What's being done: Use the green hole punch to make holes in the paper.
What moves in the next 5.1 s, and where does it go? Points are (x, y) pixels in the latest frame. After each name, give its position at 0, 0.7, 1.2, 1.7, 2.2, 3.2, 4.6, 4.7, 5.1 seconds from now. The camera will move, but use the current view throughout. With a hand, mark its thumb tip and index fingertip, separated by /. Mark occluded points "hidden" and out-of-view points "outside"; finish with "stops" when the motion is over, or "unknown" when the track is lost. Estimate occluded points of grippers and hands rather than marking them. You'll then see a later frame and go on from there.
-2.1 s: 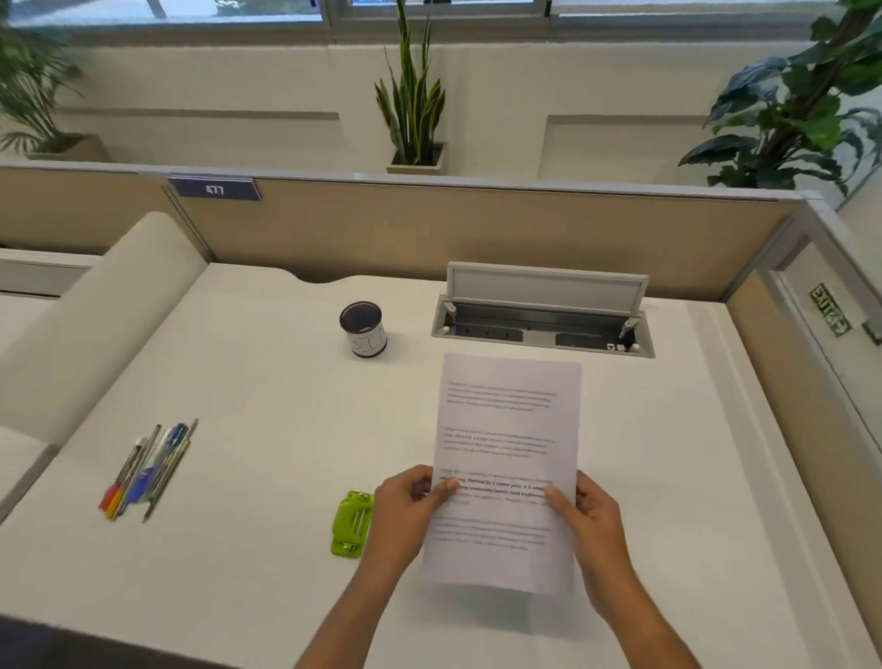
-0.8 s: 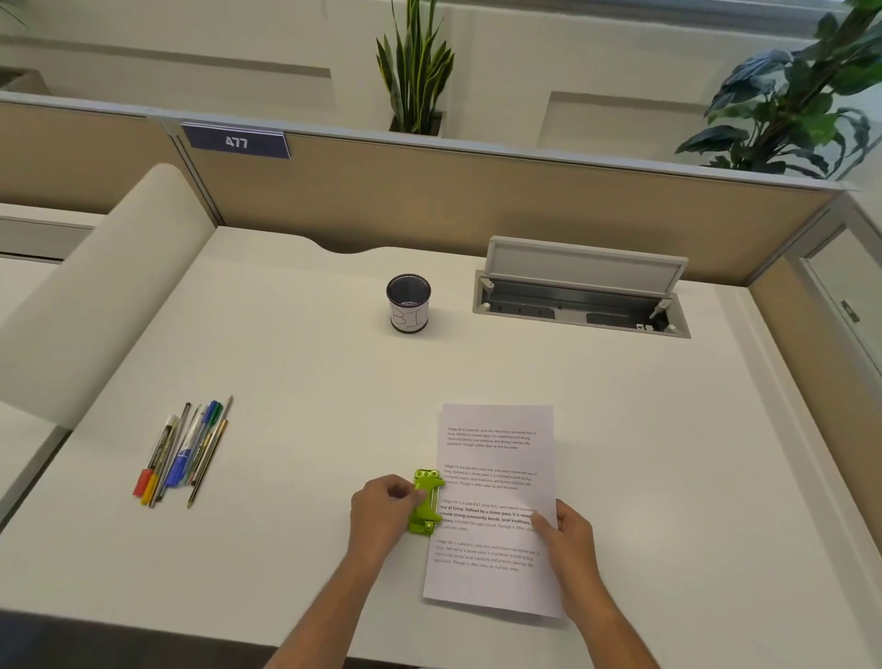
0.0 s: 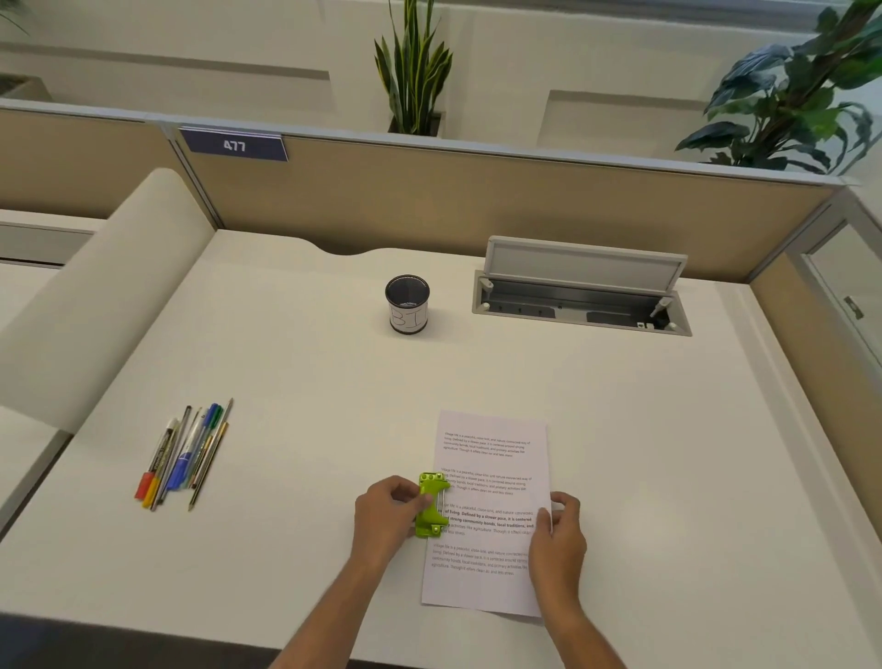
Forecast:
left hand: (431, 499)/(421, 498) (433, 500)/(421, 498) (431, 500)/(421, 498) (431, 500)/(418, 497) (433, 494)/(406, 514) (428, 499)/(398, 521) (435, 483)/(408, 510) (427, 472)/(405, 509) (420, 471)/(413, 506)

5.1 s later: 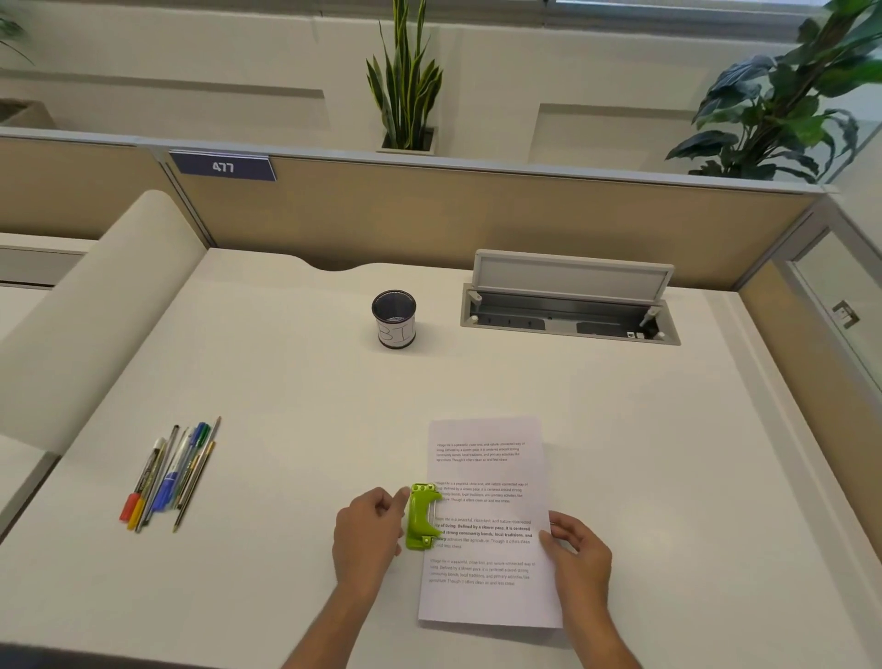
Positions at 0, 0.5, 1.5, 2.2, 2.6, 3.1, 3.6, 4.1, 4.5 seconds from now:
printed paper sheets: (488, 517) (539, 498) (703, 508) (755, 520) (741, 520) stops
left hand: (404, 488)/(397, 524) (461, 479)/(456, 483) (648, 484)/(645, 491) (705, 509)/(704, 517) (694, 509)/(691, 517) (697, 511)/(685, 520) (696, 512)/(682, 519) (692, 506)/(673, 517) (628, 487)/(612, 502)
right hand: (543, 539)/(545, 521) (592, 526)/(601, 509) (785, 526)/(788, 519) (830, 533)/(833, 529) (807, 535)/(812, 532) (808, 536)/(814, 539) (811, 540)/(819, 542) (811, 527)/(823, 530) (670, 514)/(683, 512)

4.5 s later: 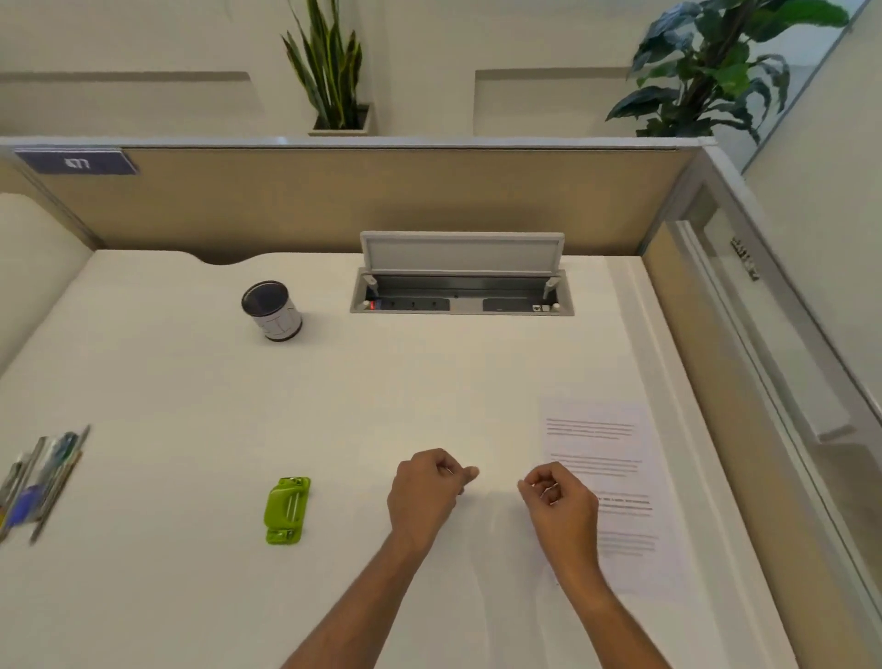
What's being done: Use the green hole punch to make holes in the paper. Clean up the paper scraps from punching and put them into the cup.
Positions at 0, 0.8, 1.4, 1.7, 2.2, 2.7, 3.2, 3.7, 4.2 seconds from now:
green hole punch: (287, 509) (287, 509) (286, 510) (290, 512) (281, 501) (234, 489) (229, 488) (224, 493) (221, 499)
left hand: (477, 467)/(460, 483) (278, 485)/(271, 488) (288, 555)/(302, 454) (286, 557)/(307, 459) (282, 536)/(294, 458) (229, 520)/(244, 453) (211, 518)/(239, 462) (209, 507)/(247, 470) (213, 511)/(251, 476)
right hand: (523, 490)/(528, 489) (313, 507)/(305, 507) (312, 508)/(308, 496) (314, 508)/(311, 496) (328, 501)/(322, 492) (330, 501)/(325, 493) (239, 517)/(227, 493) (224, 516)/(202, 493) (209, 510)/(206, 505)

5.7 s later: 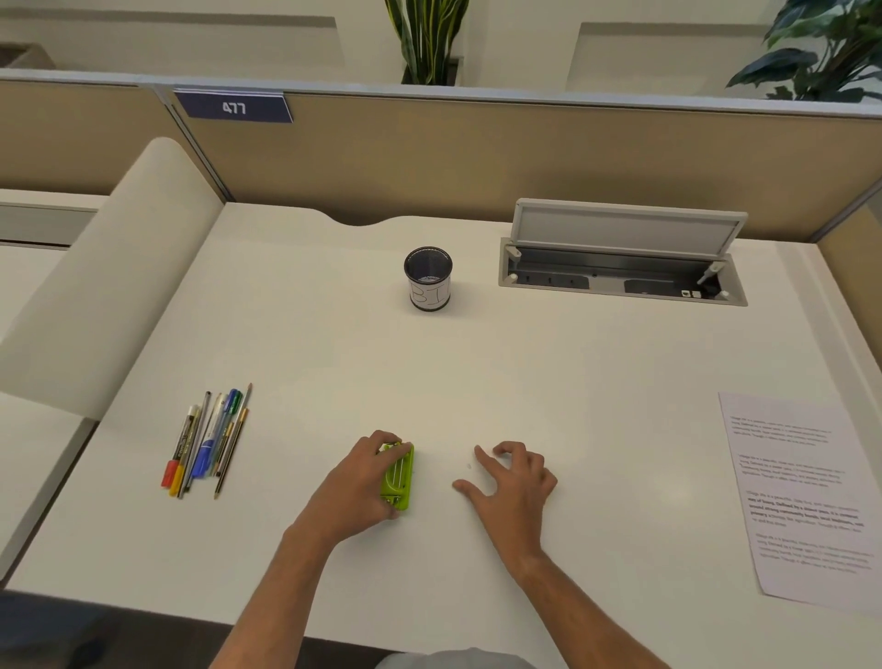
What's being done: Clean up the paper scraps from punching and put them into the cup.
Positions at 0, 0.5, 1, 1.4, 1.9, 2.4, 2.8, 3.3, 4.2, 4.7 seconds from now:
green hole punch: (397, 476) (402, 476) (323, 450) (273, 436) stops
left hand: (401, 509)/(410, 440) (406, 514)/(417, 443) (330, 485)/(336, 420) (273, 470)/(292, 411) (265, 461)/(292, 411) (319, 466)/(317, 407) (415, 479)/(415, 467) (413, 475)/(411, 475) (453, 463)/(454, 468) (457, 463)/(462, 460)
right hand: (456, 483)/(474, 456) (464, 485)/(482, 449) (462, 484)/(484, 448) (464, 487)/(488, 456) (460, 487)/(490, 455) (462, 477)/(499, 451) (468, 474)/(474, 462) (472, 462)/(472, 471) (491, 460)/(484, 466) (489, 463)/(472, 473)

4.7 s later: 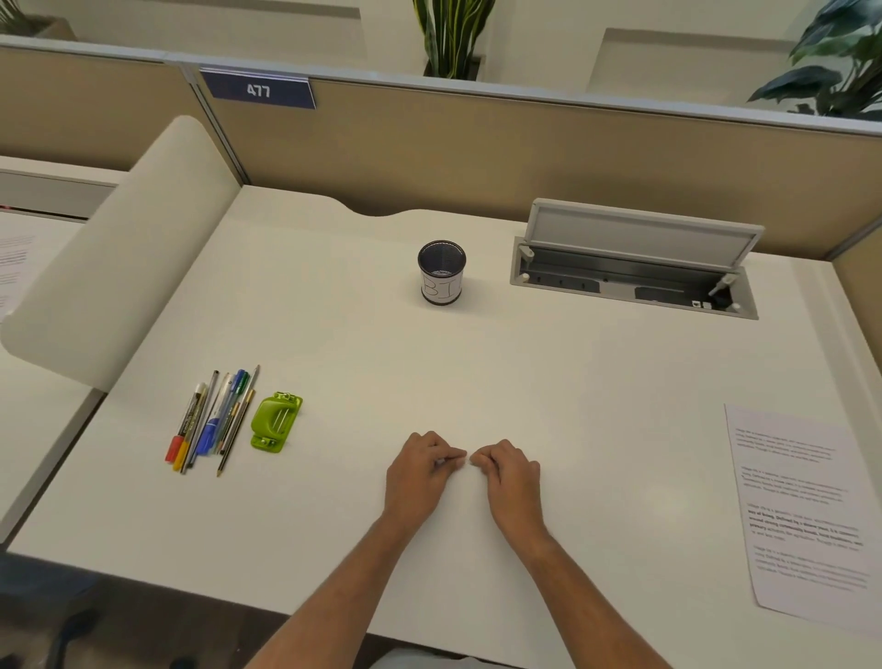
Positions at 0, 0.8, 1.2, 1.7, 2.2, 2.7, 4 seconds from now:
left hand: (459, 457)/(464, 454) (462, 459)/(466, 455) (449, 457)/(452, 449) (450, 464)/(450, 458) (461, 460)/(455, 455) (446, 445)/(445, 453) (472, 470)/(471, 472)
right hand: (491, 459)/(473, 468) (481, 472)/(478, 463) (468, 470)/(471, 450) (473, 472)/(476, 449) (467, 470)/(473, 453) (468, 463)/(473, 468) (499, 451)/(500, 453)

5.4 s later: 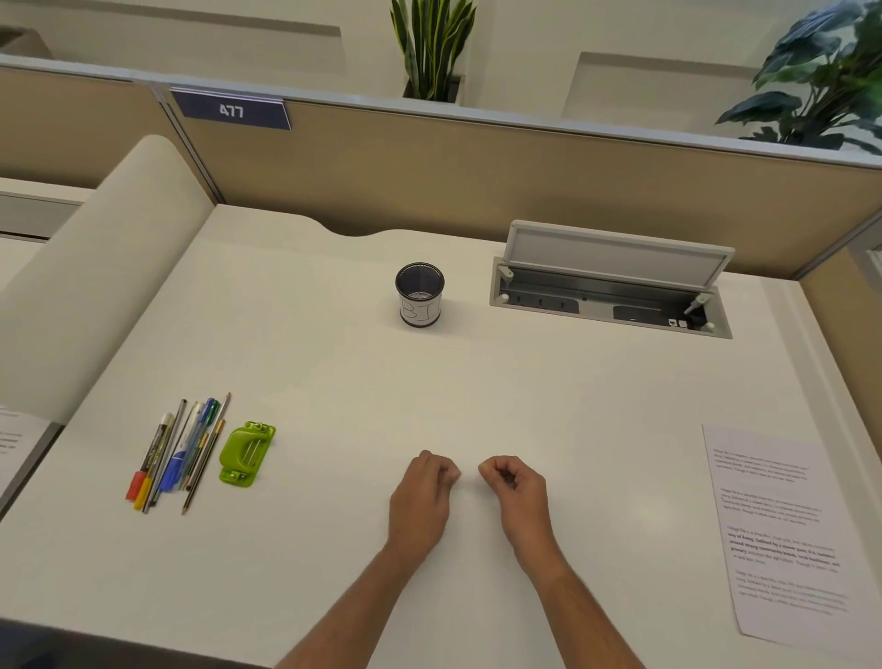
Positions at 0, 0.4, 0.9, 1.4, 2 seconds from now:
tiny paper scraps: hidden (459, 436) (421, 282) (419, 277) (422, 288)
left hand: (445, 472)/(451, 477) (450, 427)/(459, 430) (411, 276)/(415, 276) (401, 273)/(411, 278) (412, 281)/(407, 281)
right hand: (482, 468)/(482, 471) (462, 431)/(457, 436) (428, 277)/(424, 281) (435, 268)/(429, 275) (433, 281)/(433, 279)

